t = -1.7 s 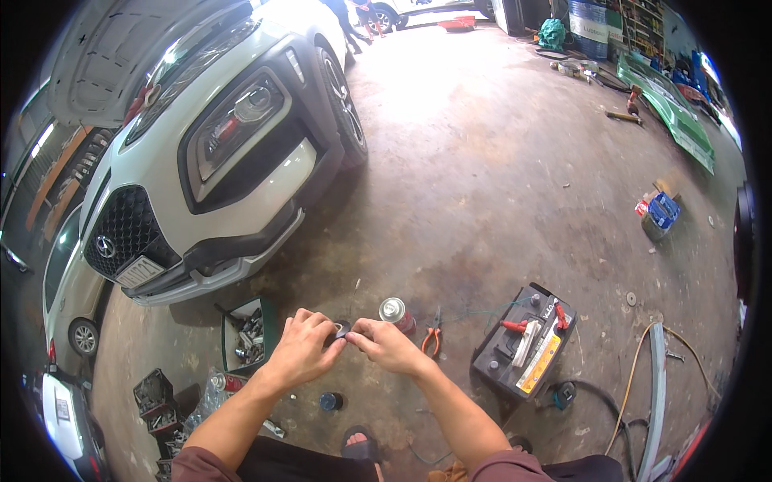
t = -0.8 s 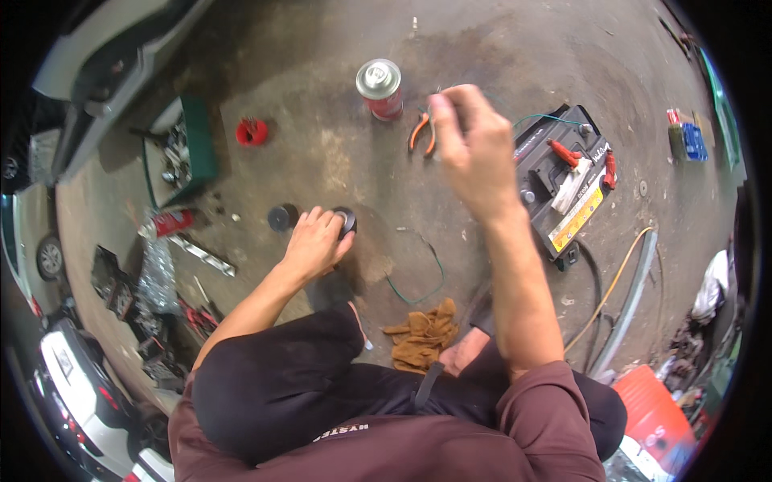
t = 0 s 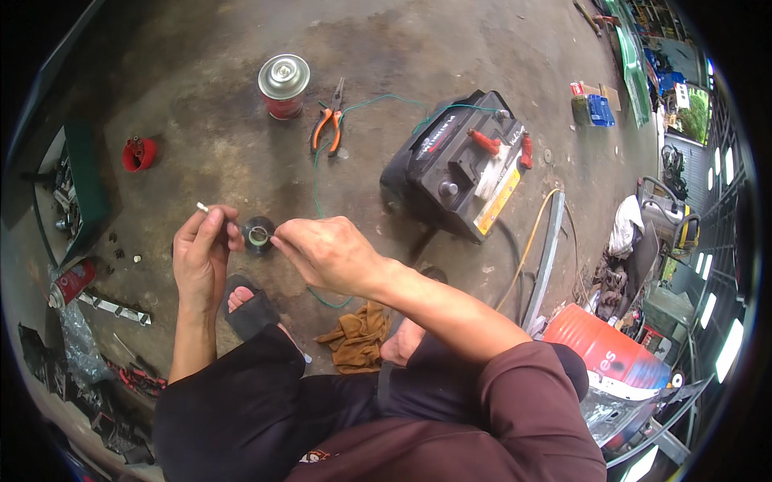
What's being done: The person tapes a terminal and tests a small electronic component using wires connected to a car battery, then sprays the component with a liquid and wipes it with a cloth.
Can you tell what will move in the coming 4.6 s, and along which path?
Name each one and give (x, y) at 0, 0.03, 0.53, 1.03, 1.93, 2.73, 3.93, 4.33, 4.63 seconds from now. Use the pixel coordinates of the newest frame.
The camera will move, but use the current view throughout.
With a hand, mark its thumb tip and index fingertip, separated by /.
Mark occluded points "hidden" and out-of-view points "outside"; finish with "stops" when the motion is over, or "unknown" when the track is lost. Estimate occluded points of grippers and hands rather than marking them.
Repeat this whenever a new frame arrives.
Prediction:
red fuel injector with clear plastic adapter: (495, 154) (495, 154) (495, 154) (495, 151) (320, 190) (305, 205) (335, 179) (339, 166) (341, 160)
long green wire: (344, 111) (345, 110) (351, 103) (332, 166) (308, 117) (289, 132) (326, 126) (331, 116) (340, 109)
short green wire: (338, 305) (338, 305) (338, 305) (338, 305) (338, 305) (338, 305) (338, 305) (338, 305) (293, 310)
left hand: (212, 211)/(230, 211) (211, 213)/(230, 213) (246, 213)/(261, 221) (260, 206)/(270, 195) (262, 226)/(277, 223) (270, 217)/(269, 218) (314, 206)/(307, 196) (312, 243)/(309, 235) (318, 265)/(314, 254)
right hand: (279, 246)/(284, 242) (279, 246)/(284, 242) (294, 246)/(303, 235) (488, 162)/(505, 146) (320, 219)/(303, 169) (307, 235)/(289, 181) (334, 200)/(335, 163) (337, 173)/(353, 141) (334, 177)/(348, 139)

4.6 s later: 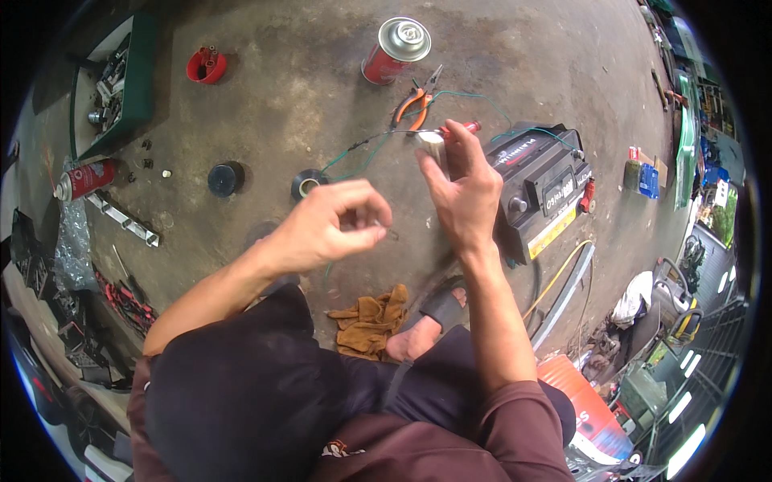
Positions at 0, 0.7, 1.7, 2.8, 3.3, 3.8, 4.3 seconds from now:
red fuel injector with clear plastic adapter: (437, 141) (411, 157) (403, 158) (391, 181) (391, 176) (387, 175) (482, 132)
short green wire: (330, 275) hidden (322, 253) hidden hidden hidden (375, 154)
left hand: (381, 237)/(379, 224) (378, 163)/(383, 148) (377, 169)/(375, 156) (370, 178)/(365, 170) (371, 180)/(362, 172) (362, 189)/(355, 178) (283, 198)/(287, 207)
right hand: (423, 154)/(449, 123) (394, 174)/(419, 128) (386, 181)/(407, 134) (382, 200)/(390, 152) (383, 201)/(388, 154) (381, 196)/(394, 158) (466, 149)/(490, 116)

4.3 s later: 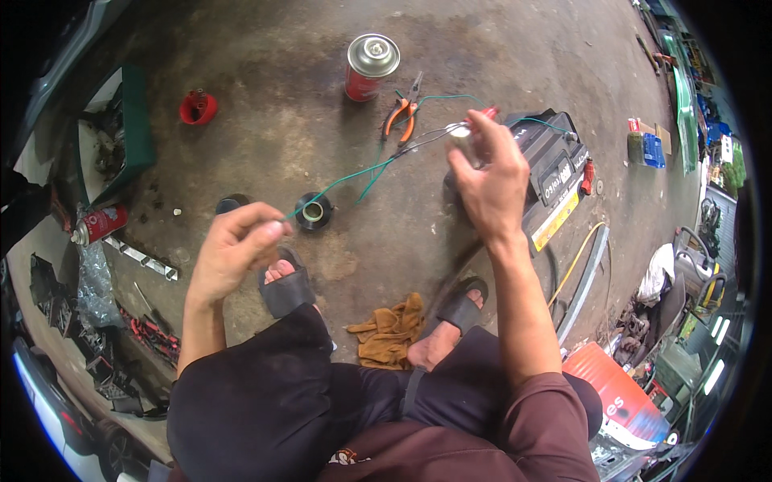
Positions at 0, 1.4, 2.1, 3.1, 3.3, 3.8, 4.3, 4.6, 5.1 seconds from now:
red fuel injector with clear plastic adapter: (466, 133) (283, 155) (251, 133) outside outside outside (461, 46) (458, 38) (451, 38)
long green wire: (434, 98) (429, 107) (344, 149) (421, 81) (418, 82) (473, 80) (506, 95) (498, 91) (495, 104)
short green wire: (362, 172) (293, 258) (207, 267) (338, 111) (345, 114) (338, 91) (360, 161) (403, 186) (439, 196)
red aerosol can with silver top: (370, 64) (370, 64) (370, 64) (370, 64) (370, 64) (368, 61) (396, 104) (443, 93) (446, 104)
left hand: (282, 226)/(289, 233) (306, 150)/(299, 111) (236, 92)/(265, 80) outside outside outside (452, 32)/(412, 78) (443, 14)/(408, 67) (442, 13)/(405, 65)
right hand: (453, 152)/(470, 114) (319, 202)/(337, 151) (293, 249)/(286, 252) (432, 68)/(420, 64) (424, 82)/(423, 73) (349, 85)/(380, 46) (373, 127)/(406, 90) (519, 150)/(491, 148) (542, 198)/(534, 194)

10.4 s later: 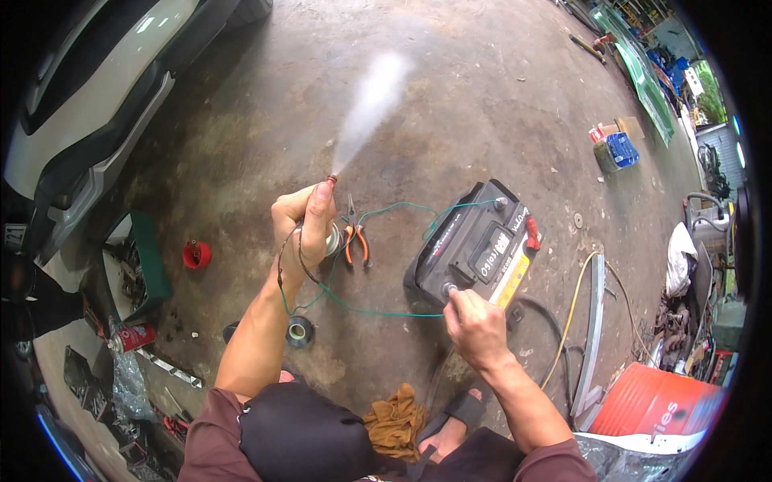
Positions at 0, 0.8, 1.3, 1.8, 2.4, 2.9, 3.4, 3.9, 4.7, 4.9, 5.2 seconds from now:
red fuel injector with clear plastic adapter: (330, 182) (330, 182) (328, 182) (328, 181) (328, 181) (326, 180) (322, 183) (316, 183) (316, 174) stops
long green wire: (379, 210) (375, 210) (374, 211) (374, 212) (375, 212) (371, 211) (368, 213) (409, 209) (425, 214) (422, 213) (417, 213)
short green wire: (353, 310) (354, 310) (354, 310) (355, 309) (354, 310) (352, 310) (350, 312) (349, 304) (333, 295) stops
red aerosol can with silver top: (333, 240) (333, 238) (332, 237) (332, 238) (332, 238) (330, 237) (329, 240) (319, 238) stops
left hand: (321, 182)/(315, 226) (321, 183)/(315, 227) (321, 183)/(316, 227) (322, 182)/(317, 227) (322, 182)/(316, 226) (322, 182)/(315, 226) (318, 184)/(312, 228) (300, 180)/(298, 218) (300, 169)/(297, 214) stops
right hand: (450, 304)/(451, 292) (450, 303)/(450, 293) (452, 302)/(452, 292) (452, 302)/(453, 291) (448, 302)/(449, 293) (451, 297)/(453, 289) (448, 298)/(450, 289) (432, 301)/(433, 296) (432, 298)/(435, 294) (436, 297)/(437, 294) (439, 296)/(442, 295)

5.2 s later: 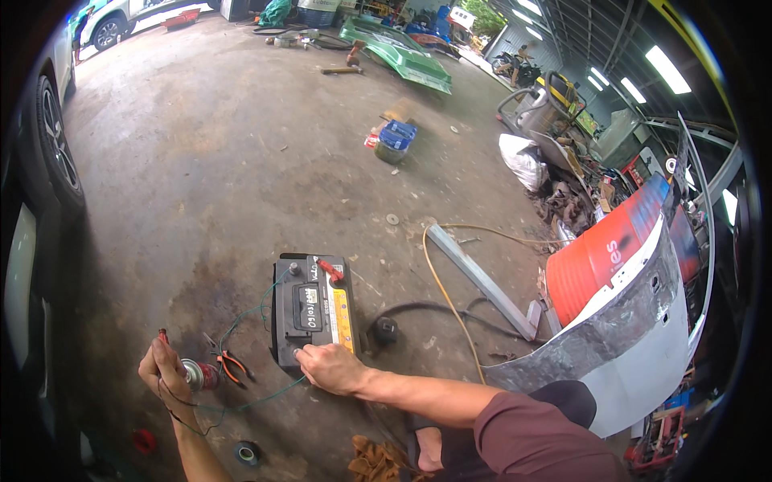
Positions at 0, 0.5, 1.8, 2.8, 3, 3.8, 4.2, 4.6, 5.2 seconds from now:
red fuel injector with clear plastic adapter: (163, 336) (164, 338) (180, 339) (208, 375) (268, 406) (283, 423) (287, 425) (260, 453) (269, 458)
long green wire: (238, 321) (229, 327) (221, 328) (217, 341) (229, 345) (235, 352) (243, 374) (246, 354) (246, 354)
short green wire: (229, 408) (236, 412) (201, 419) (242, 459) (295, 471) (312, 444) (319, 467) stops
left hand: (152, 339)/(171, 368) (158, 340)/(176, 366) (182, 341)/(194, 360) (244, 388)/(239, 392) (302, 421)/(287, 419) (284, 423)/(263, 399) (276, 422)/(263, 419) (254, 446)/(265, 415) (286, 462)/(271, 457)
right hand: (306, 363)/(307, 360) (305, 365)/(308, 362) (212, 382)/(205, 368) (247, 390)/(234, 377) (293, 402)/(290, 399) (284, 417)/(290, 421) (283, 427)/(292, 433) (289, 425)/(284, 408) (286, 472)/(291, 470)

